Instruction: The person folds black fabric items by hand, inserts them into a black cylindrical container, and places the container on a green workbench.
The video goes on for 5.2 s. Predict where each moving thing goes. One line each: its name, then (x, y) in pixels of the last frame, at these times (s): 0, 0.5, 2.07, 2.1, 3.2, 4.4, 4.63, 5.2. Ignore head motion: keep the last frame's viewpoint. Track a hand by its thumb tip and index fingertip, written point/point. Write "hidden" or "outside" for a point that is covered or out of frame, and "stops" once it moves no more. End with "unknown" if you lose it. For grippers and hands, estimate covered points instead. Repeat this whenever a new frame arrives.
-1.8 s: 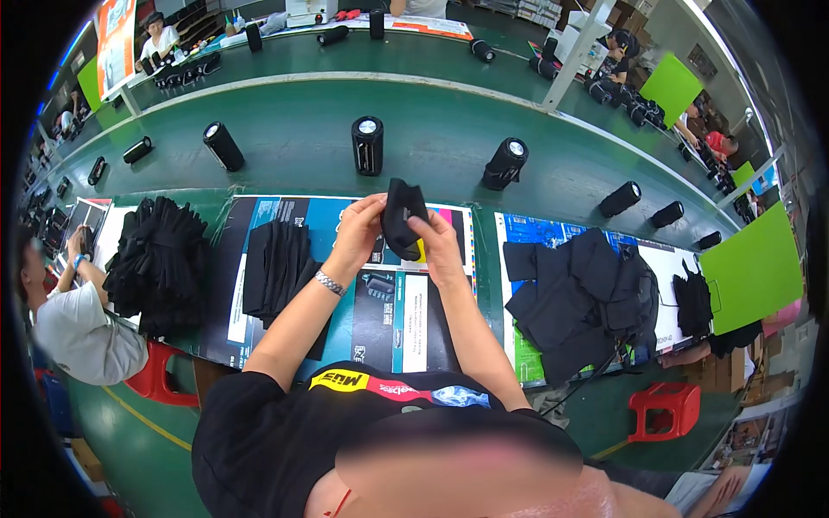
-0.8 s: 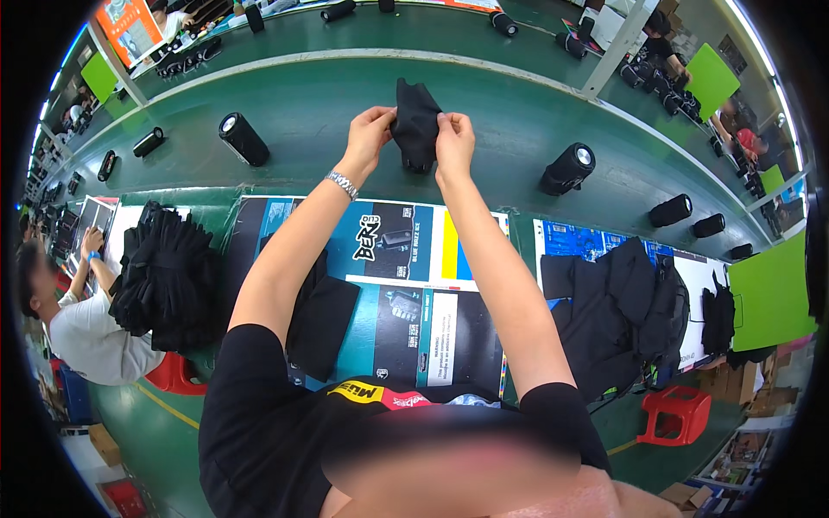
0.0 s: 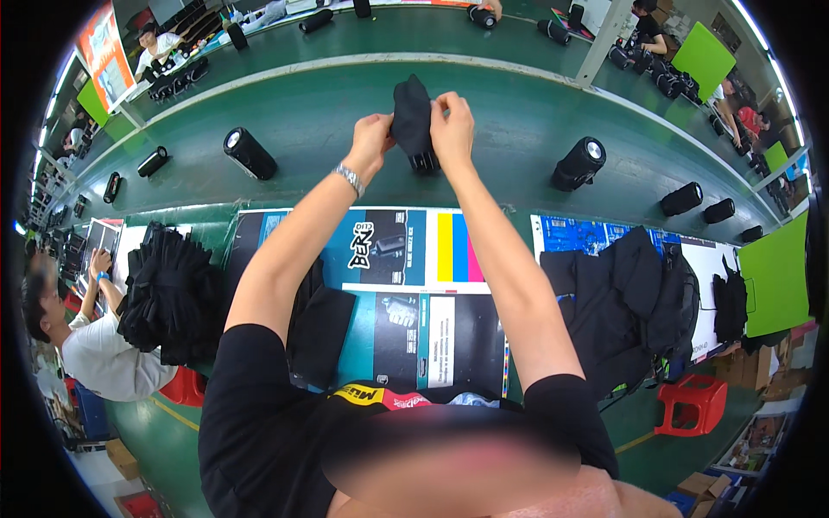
black fabric sleeve: (412, 117) (445, 126) (476, 163) (476, 161) (465, 152) (497, 146) (505, 166) (539, 152)
black cylindrical speaker: (422, 149) (422, 149) (489, 154) (489, 152) (470, 146) (498, 150) (507, 160) (541, 148)
left hand: (394, 114)/(395, 120) (422, 125)/(421, 130) (463, 125)/(460, 123) (464, 116)/(465, 117) (482, 107)/(465, 112) (482, 89)/(509, 109) (483, 117)/(505, 135) (349, 220)/(334, 201)
right hand: (431, 104)/(435, 106) (468, 121)/(467, 122) (496, 160)/(499, 163) (498, 160)/(501, 164) (461, 134)/(491, 122) (542, 100)/(508, 105) (523, 125)/(510, 134) (578, 149)/(570, 151)

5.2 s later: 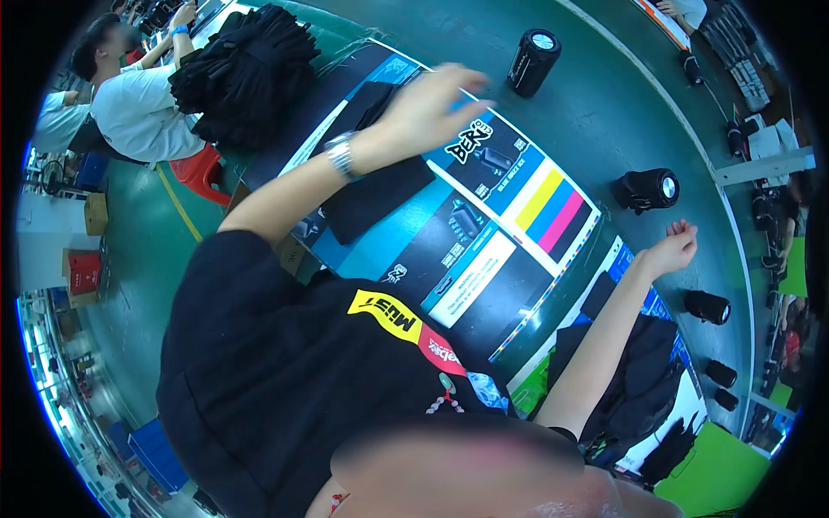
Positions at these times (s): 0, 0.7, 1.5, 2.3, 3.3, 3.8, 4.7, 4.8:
black fabric sleeve: (378, 192) (409, 162) (512, 188) (604, 89) (604, 140) (599, 125) (617, 120) (619, 123)
black cylindrical speaker: (532, 62) (532, 62) (532, 62) (532, 62) (532, 62) (622, 126) (636, 141) (636, 140)
left hand: (489, 113)/(484, 86) (406, 151)/(406, 122) (495, 155)/(511, 169) (598, 69)/(598, 72) (606, 114)/(606, 123) (595, 106)/(597, 102) (581, 81)/(576, 74) (614, 89)/(613, 80)
right hand: (690, 224)/(682, 218) (436, 155)/(456, 155) (552, 172)/(554, 163) (626, 109)/(628, 111) (625, 151)/(622, 149) (618, 152)/(617, 153) (597, 120)/(634, 122) (593, 121)/(635, 125)

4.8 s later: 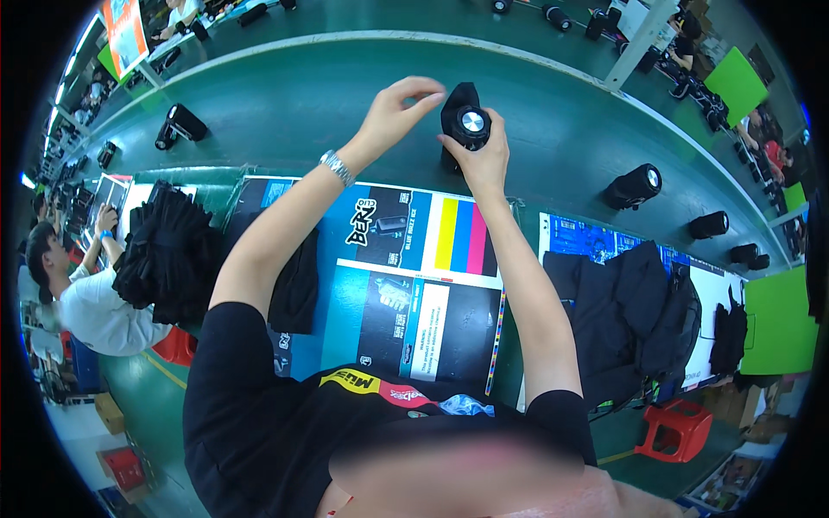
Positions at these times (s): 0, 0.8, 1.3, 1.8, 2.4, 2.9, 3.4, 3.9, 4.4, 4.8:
black fabric sleeve: (461, 122) (477, 123) (489, 139) (518, 155) (630, 180) stops
black fabric sleeve: hidden hidden hidden hidden hidden (602, 279) (586, 280) (464, 269) (431, 267) (426, 252)
black fabric sleeve: hidden hidden hidden hidden hidden hidden (573, 303) (431, 333) (389, 337) (440, 315)
black cylindrical speaker: (464, 133) (480, 142) (491, 141) (518, 152) (631, 180) stops
left hand: (438, 96)/(438, 86) (485, 116)/(478, 113) (467, 81)/(505, 105) (476, 108)/(491, 129) (546, 378)/(580, 365) (481, 262)/(488, 252) (464, 258)/(470, 249) (452, 254)/(450, 245) (428, 231)/(424, 237) (430, 255)/(424, 249)
right hand: (443, 136)/(482, 109) (465, 129)/(486, 119) (533, 100)/(502, 105) (534, 133)/(521, 128) (575, 144)/(574, 149) (604, 255)/(615, 260) (605, 273)/(603, 264) (486, 253)/(468, 239) (437, 280)/(450, 272) (435, 279)/(447, 264)

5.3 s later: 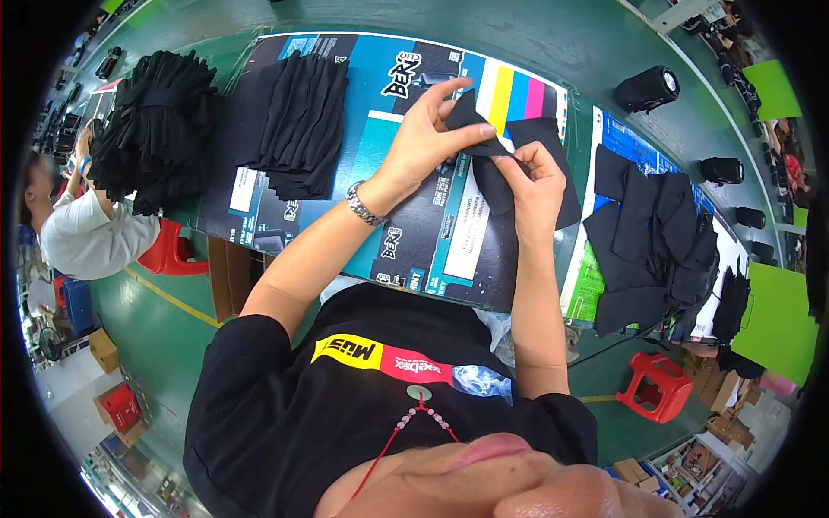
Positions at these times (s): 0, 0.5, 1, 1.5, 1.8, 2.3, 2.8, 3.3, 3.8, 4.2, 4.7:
black fabric sleeve: (484, 149) (498, 149) (487, 128) (512, 145) (477, 146) (503, 183) (508, 233) (468, 316) (433, 332) (468, 306) (432, 139)
left hand: (491, 129)/(482, 92) (477, 149)/(490, 110) (466, 114)/(479, 94) (486, 138)/(493, 128) (461, 118)/(467, 114) (464, 134)/(490, 164) (466, 210)/(455, 212) (407, 315)/(417, 276) (356, 341)/(381, 318) (452, 266)/(444, 248) (422, 63)/(442, 61)
right hand: (498, 156)/(514, 164) (503, 157)/(536, 173) (509, 151)/(530, 153) (539, 148)/(535, 131) (485, 175)/(485, 157) (558, 142)/(530, 153) (561, 229)/(533, 226) (485, 344)/(511, 308) (440, 361)/(467, 328) (480, 297)/(479, 295) (493, 164)/(459, 130)

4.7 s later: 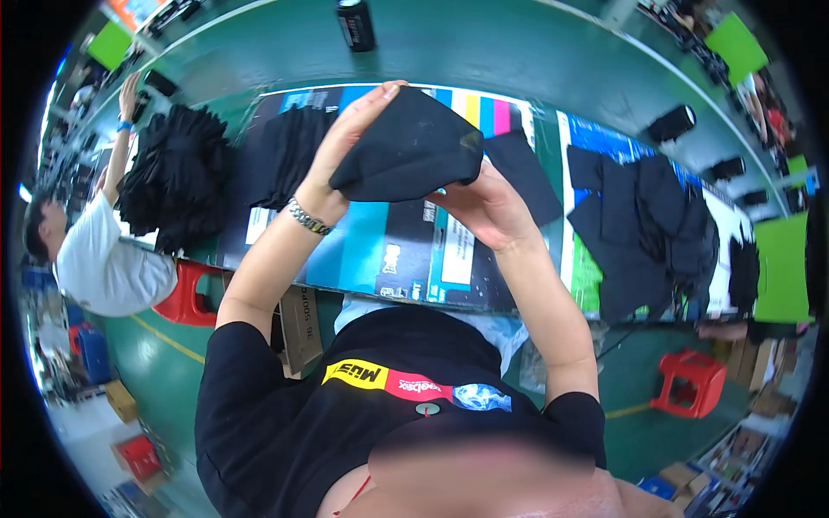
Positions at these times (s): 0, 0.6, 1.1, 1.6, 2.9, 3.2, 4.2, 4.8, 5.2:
black fabric sleeve: (412, 149) (289, 170) (336, 183) (370, 22) (423, 15) (423, 21) outside (480, 9) (506, 12)
black cylindrical speaker: (355, 23) (355, 23) (355, 23) (355, 23) (355, 23) (417, 10) (465, 10) (477, 29) (489, 36)
left hand: (395, 89)/(411, 87) (384, 99)/(380, 90) (376, 124)/(397, 119) (377, 18)/(384, 19) (422, 11)/(430, 13) (414, 28)/(417, 27) outside (482, 4)/(471, 4) (502, 5)/(491, 2)
right hand: (463, 159)/(433, 139) (404, 168)/(405, 122) (477, 108)/(448, 96) (434, 14)/(434, 16) (451, 17)/(451, 27) (448, 27)/(453, 35) (456, 25)/(482, 4) (468, 19)/(477, 24) (474, 26)/(491, 31)

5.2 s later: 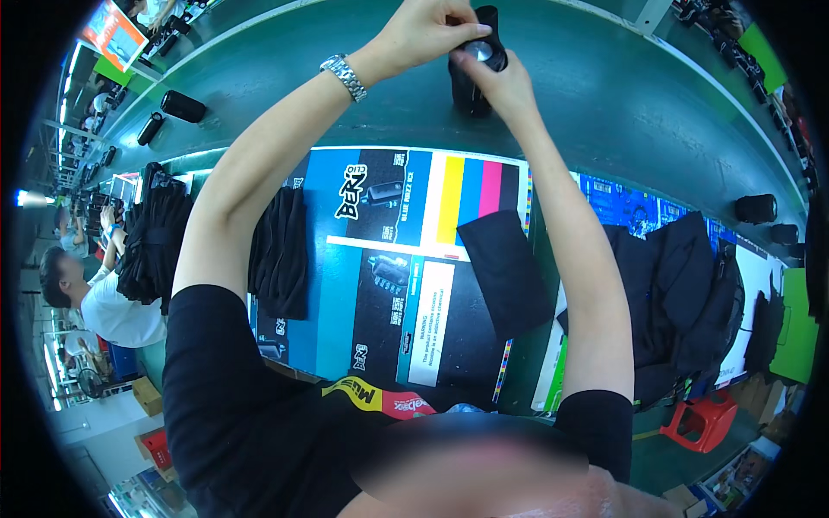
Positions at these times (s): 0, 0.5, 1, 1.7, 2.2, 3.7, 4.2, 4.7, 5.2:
black fabric sleeve: (475, 62) (505, 65) (520, 88) (497, 184) stops
black fabric sleeve: (505, 273) (505, 273) (505, 273) (514, 274) (416, 242) (449, 239) (447, 251) (431, 245) (468, 247)
black cylindrical speaker: (475, 75) (503, 77) (524, 88) (498, 184) stops
left hand: (487, 30)/(472, 27) (496, 6)/(494, 5) (484, 40)/(523, 65) (496, 220)/(492, 194) (391, 197)/(400, 186) (426, 229)/(435, 217) (433, 249)/(436, 227) (419, 231)/(426, 217) (441, 255)/(453, 247)
right hand: (456, 60)/(487, 55) (558, 41)/(534, 44) (540, 50)/(521, 57) (577, 130)/(573, 133) (451, 237)/(465, 237) (482, 246)/(492, 222) (430, 274)/(470, 204) (444, 266)/(452, 246) (503, 227)/(509, 205)

